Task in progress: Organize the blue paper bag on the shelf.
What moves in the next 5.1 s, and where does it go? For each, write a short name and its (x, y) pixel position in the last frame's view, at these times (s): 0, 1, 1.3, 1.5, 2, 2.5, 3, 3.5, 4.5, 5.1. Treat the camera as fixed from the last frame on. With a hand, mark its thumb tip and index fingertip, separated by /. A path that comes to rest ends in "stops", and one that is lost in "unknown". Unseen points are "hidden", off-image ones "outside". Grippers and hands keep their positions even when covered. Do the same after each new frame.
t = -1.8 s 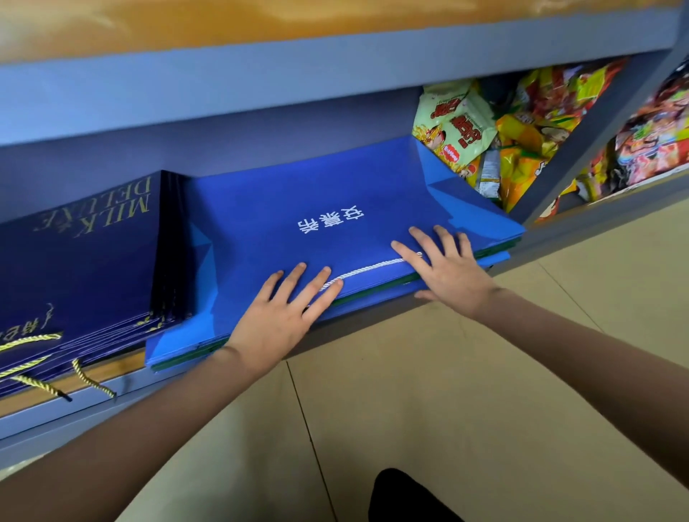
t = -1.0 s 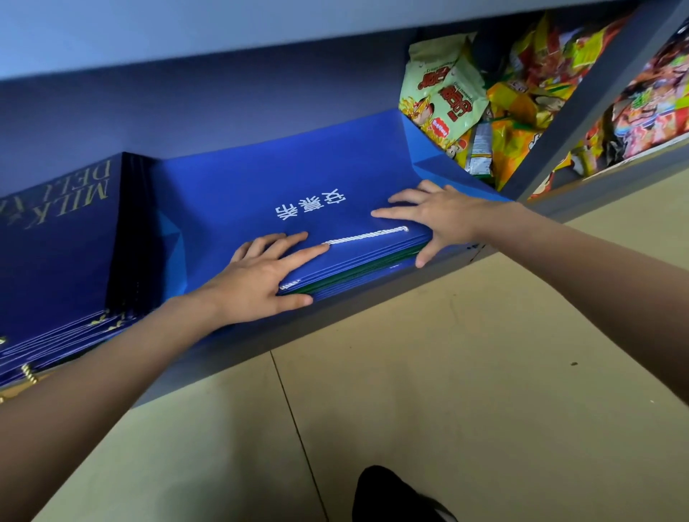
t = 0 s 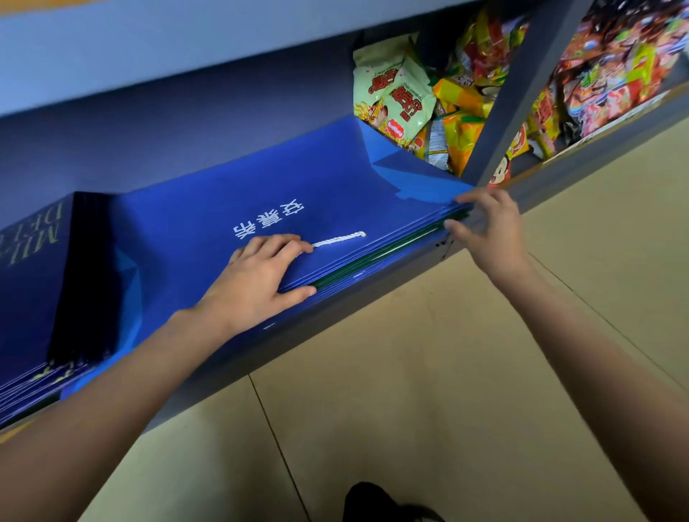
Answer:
stack of blue paper bags: (261, 221) (264, 224) (264, 223) (264, 223) (267, 223) (263, 223) (262, 225) (246, 224) (250, 229) (253, 227)
left hand: (315, 285)/(312, 244) (331, 281)/(329, 241) (330, 286)/(329, 242) (327, 275)/(330, 239) (320, 261)/(326, 231) (332, 284)/(327, 238) (252, 312)/(249, 285) (251, 315)/(240, 294) (245, 288)/(233, 277) (240, 327)/(248, 292)
right hand: (444, 218)/(456, 194) (439, 265)/(459, 218) (460, 255)/(471, 206) (462, 258)/(474, 218) (449, 260)/(465, 214) (435, 241)/(453, 191) (356, 264)/(336, 228) (301, 281)/(287, 249) (293, 275)/(286, 244) (359, 264)/(350, 226)

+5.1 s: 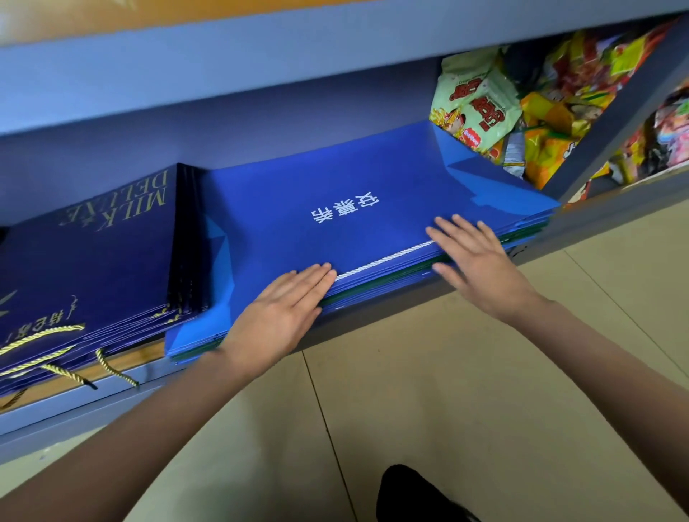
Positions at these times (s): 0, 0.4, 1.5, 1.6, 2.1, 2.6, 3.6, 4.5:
stack of blue paper bags: (341, 213) (340, 214) (338, 213) (338, 212) (326, 210) (327, 209) (323, 211) (336, 214)
left hand: (320, 301)/(328, 271) (282, 337)/(288, 273) (336, 295)/(347, 258) (346, 289)/(350, 248) (496, 253)/(500, 202) (516, 242)/(520, 211) (513, 239)/(514, 211) (426, 258)/(415, 223)
right hand: (433, 262)/(427, 224) (448, 260)/(442, 224) (451, 258)/(436, 213) (486, 238)/(478, 197) (558, 239)/(559, 206) (558, 255)/(544, 219) (532, 239)/(534, 228) (544, 219)/(529, 187)

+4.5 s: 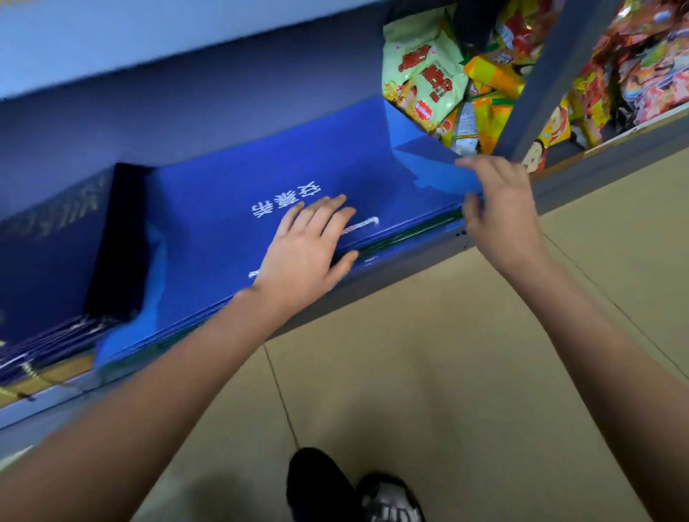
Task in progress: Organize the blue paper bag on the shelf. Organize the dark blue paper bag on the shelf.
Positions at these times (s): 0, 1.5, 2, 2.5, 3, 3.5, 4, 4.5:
stack of blue paper bags: (280, 205) (296, 196) (292, 196) (285, 196) stops
stack of dark blue Milk Deluxe paper bags: (43, 269) (43, 269) (43, 269) (58, 272) (75, 273) (62, 278) (44, 283) (61, 277)
left hand: (353, 246)/(345, 210) (111, 363)/(108, 358) (96, 347)/(100, 359) outside outside outside outside outside
right hand: (476, 195)/(460, 162) (201, 343)/(157, 279) (142, 330)/(143, 277) (53, 350)/(60, 251) (54, 322)/(112, 247) (42, 328)/(98, 258) (28, 299)/(59, 251) (63, 369)/(60, 286)

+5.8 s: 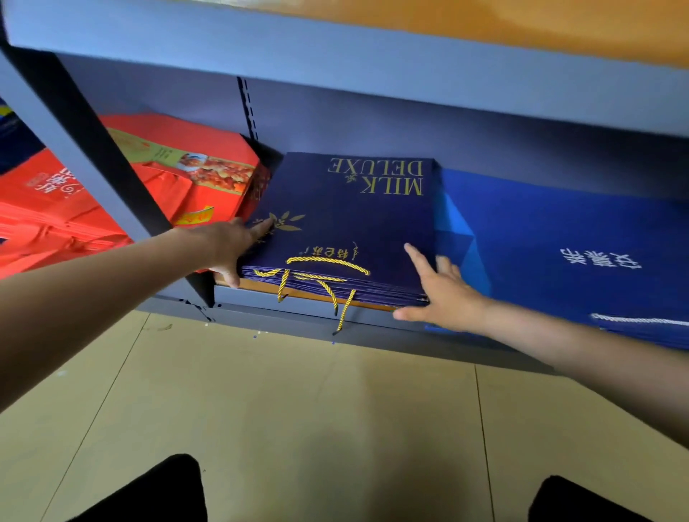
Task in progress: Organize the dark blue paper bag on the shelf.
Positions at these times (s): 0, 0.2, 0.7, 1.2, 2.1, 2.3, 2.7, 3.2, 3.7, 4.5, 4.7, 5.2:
left hand: (235, 287)/(273, 212) (234, 286)/(277, 215) (279, 288)/(317, 224) (265, 269)/(287, 236) (278, 257)/(285, 239) (279, 258)/(285, 244) (276, 262)/(281, 247) (274, 265)/(280, 247) (277, 267)/(301, 238) (284, 254)/(291, 234) (270, 266)/(283, 241) (271, 245)/(282, 212)
right hand: (389, 312)/(406, 238) (393, 300)/(408, 230) (387, 287)/(383, 238) (344, 274)/(348, 257) (332, 243)/(326, 242) (339, 186)/(334, 186) (352, 143)/(346, 145) (373, 145)/(363, 131) (370, 228)/(359, 216) (341, 245)/(334, 228) (360, 281)/(341, 243) (360, 196)/(339, 184)

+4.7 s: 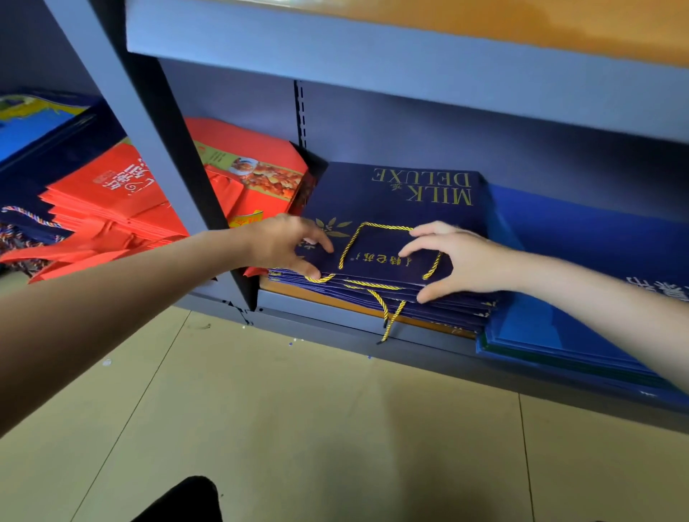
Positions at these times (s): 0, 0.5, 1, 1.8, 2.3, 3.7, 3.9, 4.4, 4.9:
left hand: (320, 275)/(333, 251) (324, 254)/(335, 222) (319, 199)/(322, 200) (317, 206)/(322, 209) (325, 266)/(336, 242) (335, 265)/(341, 243) (338, 288)/(348, 252) (346, 224)/(340, 212) (346, 207)/(338, 197)
right hand: (413, 297)/(394, 257) (420, 210)/(400, 198) (361, 255)/(364, 237) (400, 218)/(408, 224) (386, 277)/(385, 255) (383, 259)/(387, 240) (393, 293)/(392, 261) (429, 236)/(421, 209) (351, 290)/(352, 246)

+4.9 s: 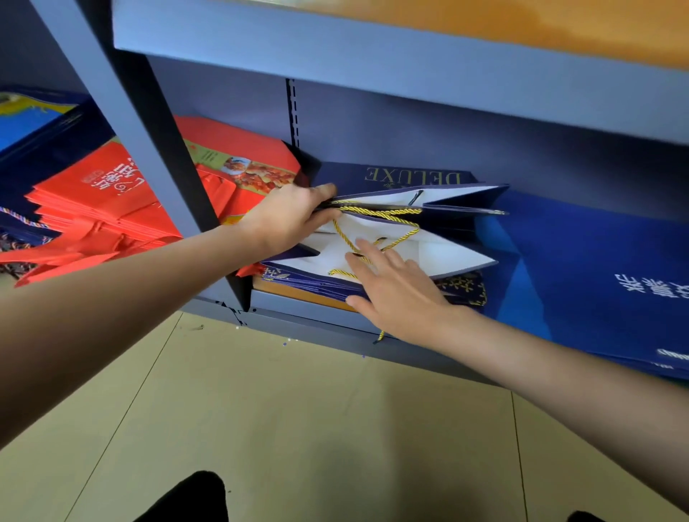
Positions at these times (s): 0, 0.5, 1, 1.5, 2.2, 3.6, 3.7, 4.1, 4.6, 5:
left hand: (339, 206)/(331, 196) (339, 214)/(329, 205) (338, 210)/(330, 197) (340, 225)/(330, 211) (358, 292)/(380, 245) (365, 207)/(365, 185) (367, 203)/(368, 180) (365, 220)/(368, 193) (357, 287)/(362, 250) (319, 292)/(331, 233)
right hand: (344, 289)/(345, 245) (441, 276)/(390, 283) (407, 247)/(402, 249) (418, 284)/(403, 289) (439, 309)/(449, 310) (386, 266)/(372, 228) (367, 284)/(367, 252) (366, 298)/(362, 261) (393, 296)/(382, 245) (427, 310)/(424, 255)

